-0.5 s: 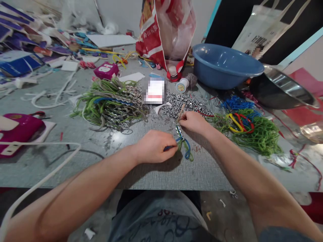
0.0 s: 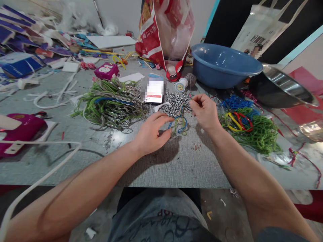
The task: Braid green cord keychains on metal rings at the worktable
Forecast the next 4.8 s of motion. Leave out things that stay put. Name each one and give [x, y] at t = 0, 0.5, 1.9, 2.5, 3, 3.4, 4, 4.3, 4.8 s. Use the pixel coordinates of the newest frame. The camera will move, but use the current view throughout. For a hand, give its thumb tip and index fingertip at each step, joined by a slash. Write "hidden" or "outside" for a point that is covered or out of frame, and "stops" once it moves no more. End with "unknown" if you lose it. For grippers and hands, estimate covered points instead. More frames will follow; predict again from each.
blue-green beaded braided keychain: [179, 124] [174, 129] [133, 104] hidden hidden hidden hidden hidden hidden
green cord: hidden hidden hidden [214, 118] [199, 129] [184, 135] [174, 120] [176, 112] [181, 115]
left hand: [170, 129]/[174, 121] [184, 130]/[184, 133] [136, 91]/[135, 88] [160, 117]/[163, 103] [169, 132]/[180, 119] [179, 134]/[174, 140] [151, 103]/[152, 111] [144, 98]/[146, 106] [156, 108]/[157, 114]
right hand: [190, 102]/[192, 103] [184, 122]/[187, 123] [214, 110]/[211, 111] [218, 114]/[216, 115] [180, 129]/[178, 131] [183, 127]/[179, 127] [197, 119]/[198, 123] [212, 109]/[211, 114] [229, 99]/[224, 110]

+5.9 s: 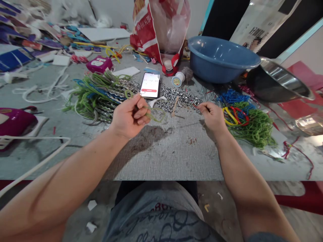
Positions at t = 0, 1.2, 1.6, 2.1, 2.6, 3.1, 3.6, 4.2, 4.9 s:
green cord: [159, 114] [169, 124] [170, 125] [165, 120] [169, 122] [160, 118] [163, 120] [165, 119] [162, 108]
left hand: [140, 92]/[136, 108] [171, 120]/[171, 126] [173, 123]/[168, 131] [158, 108]/[156, 117] [174, 122]/[169, 130] [154, 104]/[155, 112] [154, 105]/[155, 113] [155, 106]/[156, 113] [113, 79]/[116, 86]
right hand: [198, 106]/[197, 110] [176, 124]/[172, 126] [177, 123]/[172, 125] [183, 117]/[181, 119] [173, 123]/[167, 121] [183, 114]/[183, 117] [169, 127]/[170, 128] [171, 125]/[173, 127] [214, 102]/[213, 102]

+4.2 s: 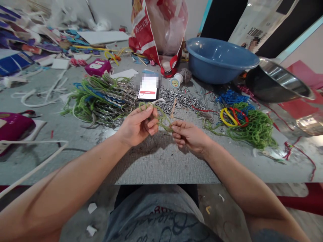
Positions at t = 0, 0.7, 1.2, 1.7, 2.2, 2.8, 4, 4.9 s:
green cord: [164, 121] [159, 110] [161, 111] [164, 122] [156, 122] [167, 123] [177, 118] [167, 123]
left hand: [153, 108]/[154, 115] [110, 82]/[112, 90] [122, 96]/[110, 84] [152, 114]/[154, 107] [177, 132]/[179, 126] [170, 126]/[162, 134] [164, 125]/[162, 131] [160, 129]/[150, 130]
right hand: [169, 127]/[172, 129] [212, 103]/[212, 103] [206, 102]/[205, 104] [183, 120]/[179, 119] [173, 131]/[166, 132] [182, 115]/[178, 115] [233, 95]/[233, 98] [210, 106]/[210, 104]

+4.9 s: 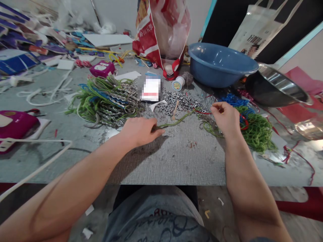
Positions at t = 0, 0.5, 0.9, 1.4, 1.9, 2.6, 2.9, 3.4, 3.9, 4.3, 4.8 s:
gray cord: [208, 108] [201, 110] [174, 121] [168, 118] [150, 121] [160, 121] [169, 137] [163, 140] [161, 137] [165, 133] [177, 122]
left hand: [162, 130]/[152, 131] [164, 123]/[163, 120] [175, 127]/[173, 131] [153, 107]/[155, 112] [147, 102]/[148, 110] [157, 109]/[157, 112] [152, 107]/[152, 111] [154, 107]/[152, 111] [156, 109]/[156, 112] [158, 109]/[154, 113] [163, 116]/[163, 120]
right hand: [211, 109]/[211, 107] [204, 109]/[204, 110] [173, 128]/[175, 130] [183, 125]/[183, 126] [198, 111]/[197, 116] [166, 137]/[167, 138] [189, 123]/[196, 132] [191, 121]/[189, 127] [166, 137]/[165, 139] [205, 107]/[204, 113] [231, 103]/[230, 106]

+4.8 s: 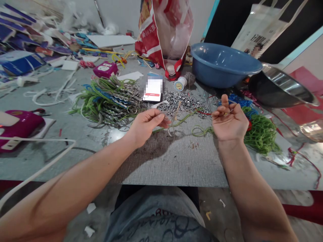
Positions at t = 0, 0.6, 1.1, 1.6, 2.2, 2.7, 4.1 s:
gray cord: [179, 122] [178, 124] [177, 130] [177, 128] [172, 128] [179, 134] [190, 105]
left hand: [165, 116]/[165, 121] [166, 118]/[170, 117] [179, 129]/[180, 135] [179, 130]/[178, 135] [175, 124]/[173, 129] [180, 135]/[178, 140] [160, 114]/[158, 117]
right hand: [235, 104]/[233, 107] [213, 107]/[213, 110] [180, 128]/[184, 127] [176, 131]/[180, 131] [175, 132]/[173, 128] [178, 131]/[176, 126] [250, 94]/[242, 109]

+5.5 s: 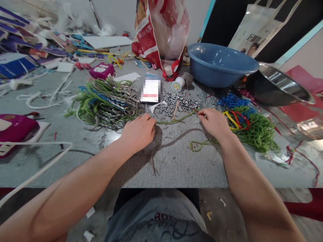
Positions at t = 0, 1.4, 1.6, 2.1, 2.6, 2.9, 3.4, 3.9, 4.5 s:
green cord: [171, 122] [181, 126] stops
thin clear threading line: hidden hidden hidden hidden [206, 98] [215, 91] [184, 122] [205, 97] [183, 130]
left hand: [153, 126]/[152, 128] [168, 122]/[169, 122] [168, 119]/[171, 120] [165, 122]/[169, 123] [165, 121]/[170, 122] [166, 120]/[172, 120] [180, 136]/[175, 143] [180, 139]/[179, 143] [176, 149]/[177, 154]
right hand: [200, 116]/[196, 116] [203, 105]/[198, 104] [203, 105]/[198, 105] [204, 104]/[202, 106] [209, 98]/[205, 101] [230, 93]/[231, 87] [184, 131]/[174, 130] [184, 121]/[181, 119] [193, 122]/[190, 125]

